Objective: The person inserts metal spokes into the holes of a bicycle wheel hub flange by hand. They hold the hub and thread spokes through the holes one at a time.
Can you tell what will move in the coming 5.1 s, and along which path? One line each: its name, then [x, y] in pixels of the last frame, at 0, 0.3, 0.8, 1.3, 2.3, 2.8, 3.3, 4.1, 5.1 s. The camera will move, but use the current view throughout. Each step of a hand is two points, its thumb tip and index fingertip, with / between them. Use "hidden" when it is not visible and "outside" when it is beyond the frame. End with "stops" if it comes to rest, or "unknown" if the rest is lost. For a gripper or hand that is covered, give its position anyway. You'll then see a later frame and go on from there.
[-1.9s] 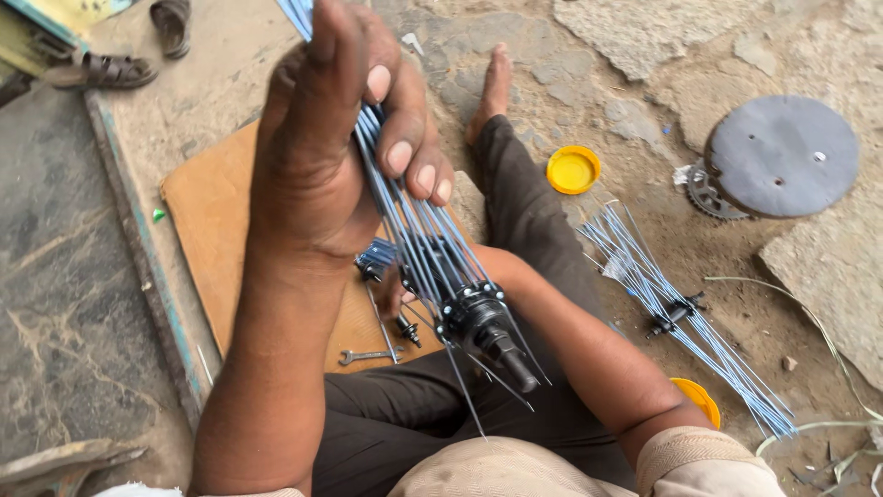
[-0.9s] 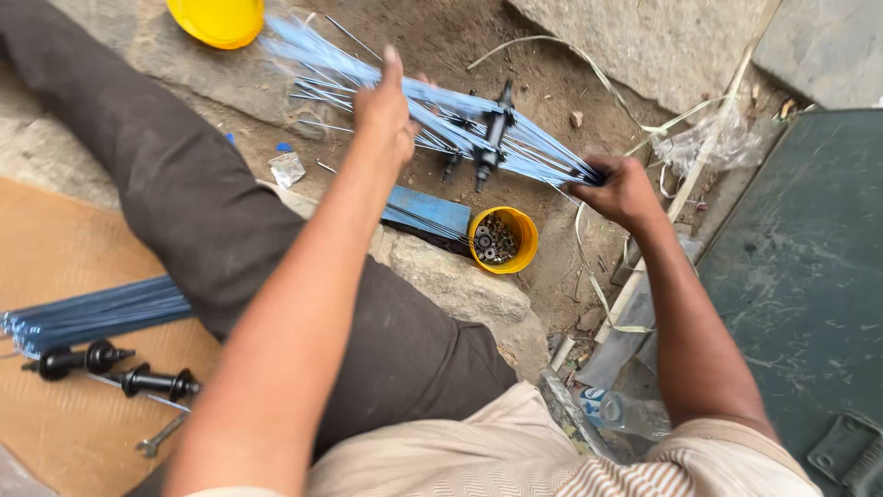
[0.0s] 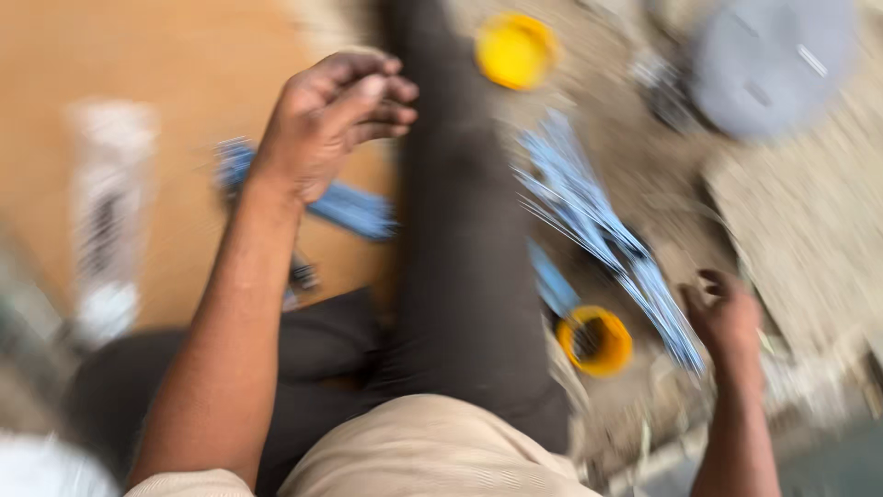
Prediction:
black bicycle wheel hub: [259, 222] [259, 222] [217, 229] [42, 268] outside outside outside outside outside
small bunch of metal spokes: hidden hidden hidden [376, 180] [183, 140] [42, 202] [22, 220] outside outside
left hand: [369, 92]/[380, 78] [229, 214]/[232, 211] [296, 179]/[272, 180] [222, 185]/[184, 161] [209, 222]/[160, 195] [215, 243]/[178, 202] [213, 270]/[191, 227] [189, 298]/[190, 225] [189, 295]/[192, 218]
right hand: [679, 286]/[701, 270] [506, 193]/[509, 177] [350, 192]/[357, 165] [377, 178]/[382, 170] [162, 124]/[198, 107] outside/[9, 129] outside/[11, 167] outside outside

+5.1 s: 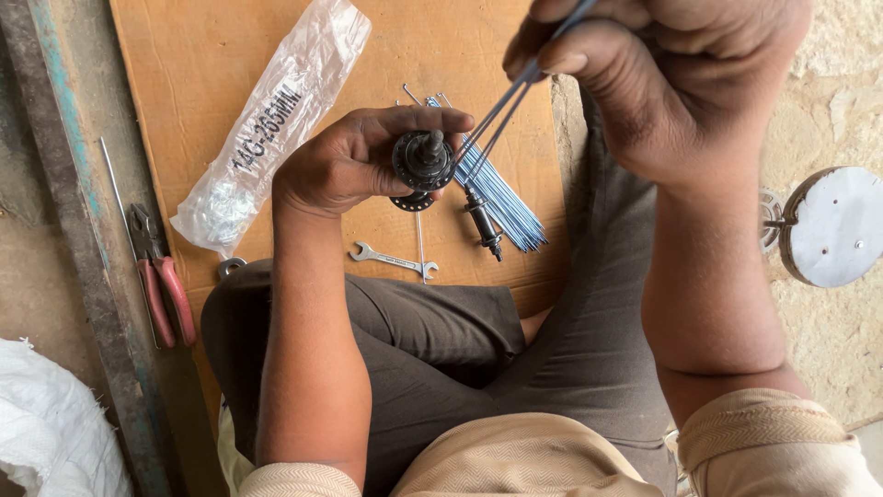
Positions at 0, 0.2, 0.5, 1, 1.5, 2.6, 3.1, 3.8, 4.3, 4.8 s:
black bicycle wheel hub: [422, 163] [427, 172] [430, 162] [425, 142] [426, 143] [421, 151] [430, 156] [448, 136] [463, 144] [463, 107]
small bunch of metal spokes: [541, 58] [510, 59] [472, 62] [630, 23] [595, 30] [604, 17] [572, 60] hidden hidden hidden
left hand: [419, 193]/[461, 127] [416, 199]/[464, 137] [421, 182]/[457, 121] [418, 165]/[442, 110] [420, 165]/[445, 112] [412, 159]/[444, 105] [419, 166]/[448, 127] [438, 143]/[456, 95] [492, 118]/[495, 109] [501, 85]/[494, 62]
right hand: [515, 80]/[532, 65] [501, 87]/[518, 72] [480, 117]/[491, 98] outside outside [612, 12]/[600, 49] outside [416, 212]/[421, 150] [445, 195]/[445, 177] [488, 109]/[496, 101]

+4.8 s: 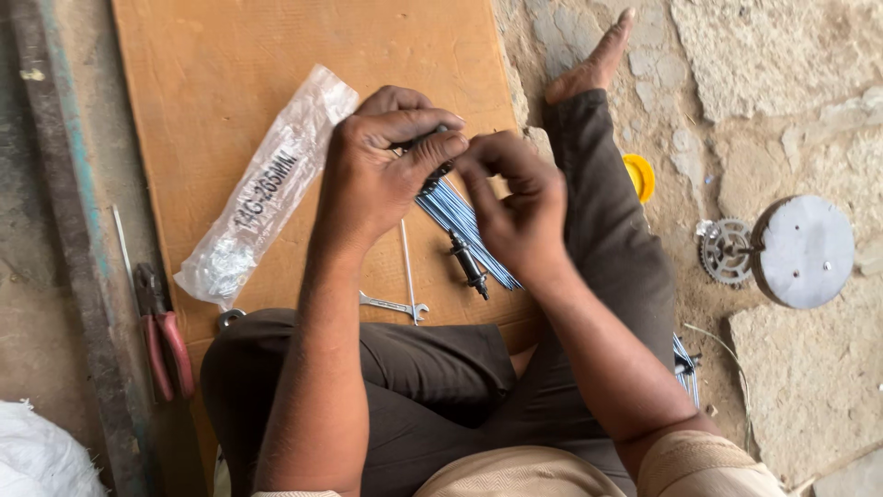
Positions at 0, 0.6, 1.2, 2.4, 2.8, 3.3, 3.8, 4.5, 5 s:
black bicycle wheel hub: [433, 163] [437, 176] [438, 182] [407, 160] [384, 149] [369, 141] [375, 156] [381, 167] [388, 167]
small bunch of metal spokes: hidden hidden hidden hidden [460, 205] [614, 81] [583, 84] [517, 70] [498, 71]
left hand: [463, 144]/[457, 124] [465, 142]/[467, 128] [470, 150]/[472, 135] [418, 118]/[428, 118] [391, 105]/[395, 102] [368, 92]/[359, 75] [378, 105]/[366, 68] [389, 116]/[377, 84] [397, 118]/[383, 78]
right hand: [455, 163]/[462, 156] [467, 156]/[475, 149] [483, 165]/[485, 159] [459, 203]/[470, 191] [460, 205]/[462, 205] [611, 98]/[611, 89] [664, 57]/[687, 21] [619, 40]/[585, 41] [602, 39]/[578, 21]

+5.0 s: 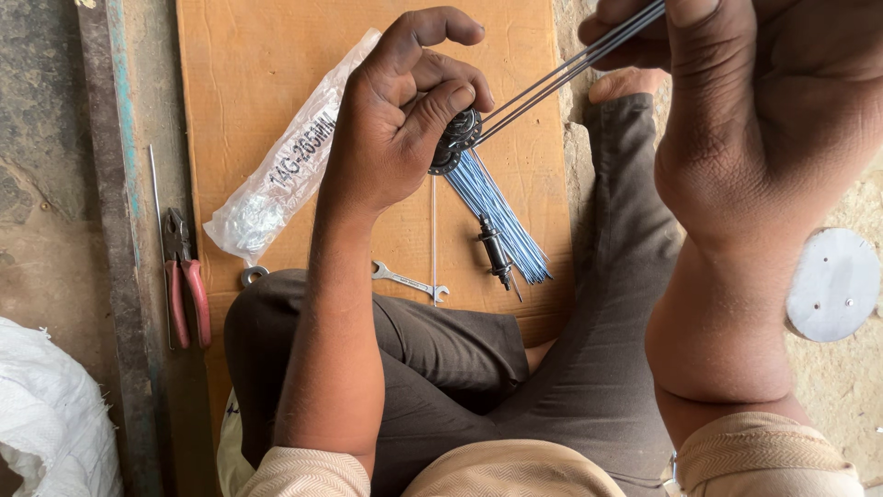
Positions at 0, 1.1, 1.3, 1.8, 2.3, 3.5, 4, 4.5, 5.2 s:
small bunch of metal spokes: [607, 44] [632, 64] [637, 59] [640, 59] [636, 54] [616, 65] [505, 35] [605, 53] [590, 52]
left hand: [474, 86]/[469, 40] [468, 77]/[458, 33] [472, 74]/[463, 32] [471, 77]/[462, 37] [473, 79]/[465, 38] [480, 88]/[479, 47] [480, 88]/[471, 34] [475, 90]/[466, 31] [489, 88]/[476, 23]
right hand: [739, 21]/outside [692, 18]/outside [701, 11]/outside [722, 39]/outside [721, 37]/outside [714, 31]/[667, 42] [558, 56]/[551, 35] [670, 35]/[642, 37] outside/[638, 12]

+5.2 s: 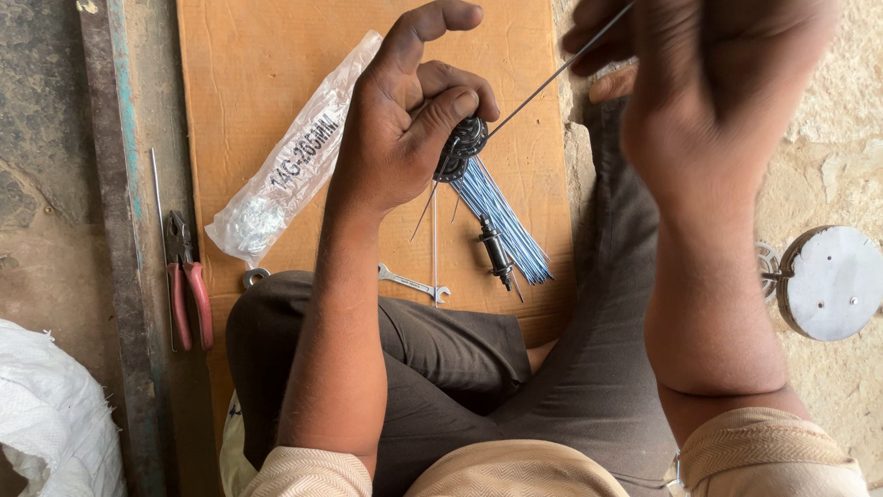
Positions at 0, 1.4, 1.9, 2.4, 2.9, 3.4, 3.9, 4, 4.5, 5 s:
small bunch of metal spokes: hidden [545, 178] [678, 75] [645, 65] [616, 65] [614, 55] [552, 51] [526, 48] [564, 80] [649, 87]
left hand: [482, 91]/[469, 28] [460, 78]/[447, 16] [459, 80]/[452, 23] [465, 84]/[452, 17] [471, 91]/[460, 5] [468, 82]/[448, 6] [472, 79]/outside [475, 79]/outside [475, 83]/outside [466, 82]/outside
right hand: outside/[625, 14] [545, 161]/[543, 161] [840, 45]/outside [767, 19]/[716, 18] [593, 41]/[577, 55] [718, 7]/outside [636, 1]/outside [581, 31]/[571, 43] [586, 46]/[583, 41] [674, 61]/[679, 46]

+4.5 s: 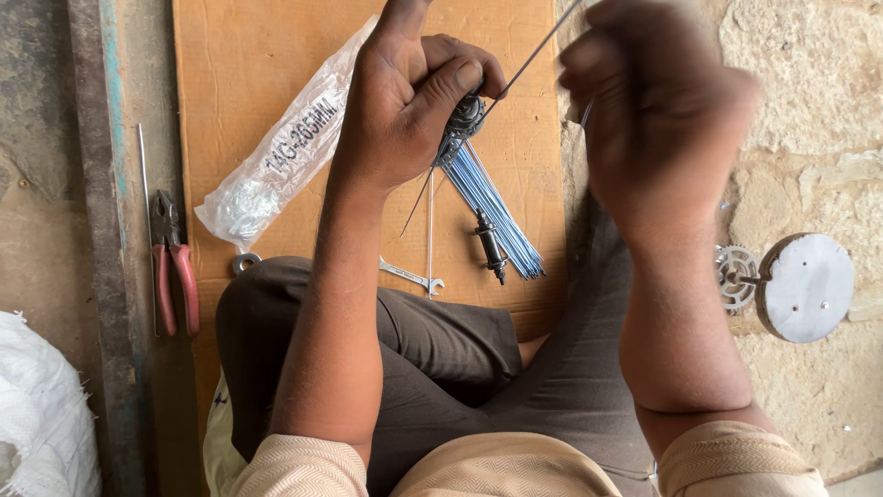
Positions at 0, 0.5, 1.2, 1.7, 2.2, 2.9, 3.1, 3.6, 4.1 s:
black bicycle wheel hub: [461, 121] [458, 123] [462, 135] [463, 135] [461, 135] [518, 105] [509, 130] [473, 125] [454, 135]
small bunch of metal spokes: [579, 62] [667, 72] [657, 83] [629, 80] [573, 85] hidden hidden hidden hidden
left hand: [485, 64]/outside [476, 62]/outside [486, 71]/outside [486, 74]/outside [483, 75]/outside [570, 90]/[559, 71] [554, 83]/[553, 69] [488, 64]/[484, 19] [479, 79]/[475, 32]
right hand: [604, 28]/[601, 22] [695, 44]/[699, 30] [620, 93]/[631, 90] [613, 82]/[624, 78] [575, 95]/[590, 68] [464, 129]/[485, 108] [465, 156]/[485, 106] [477, 201]/[488, 192] [552, 153]/[552, 150]

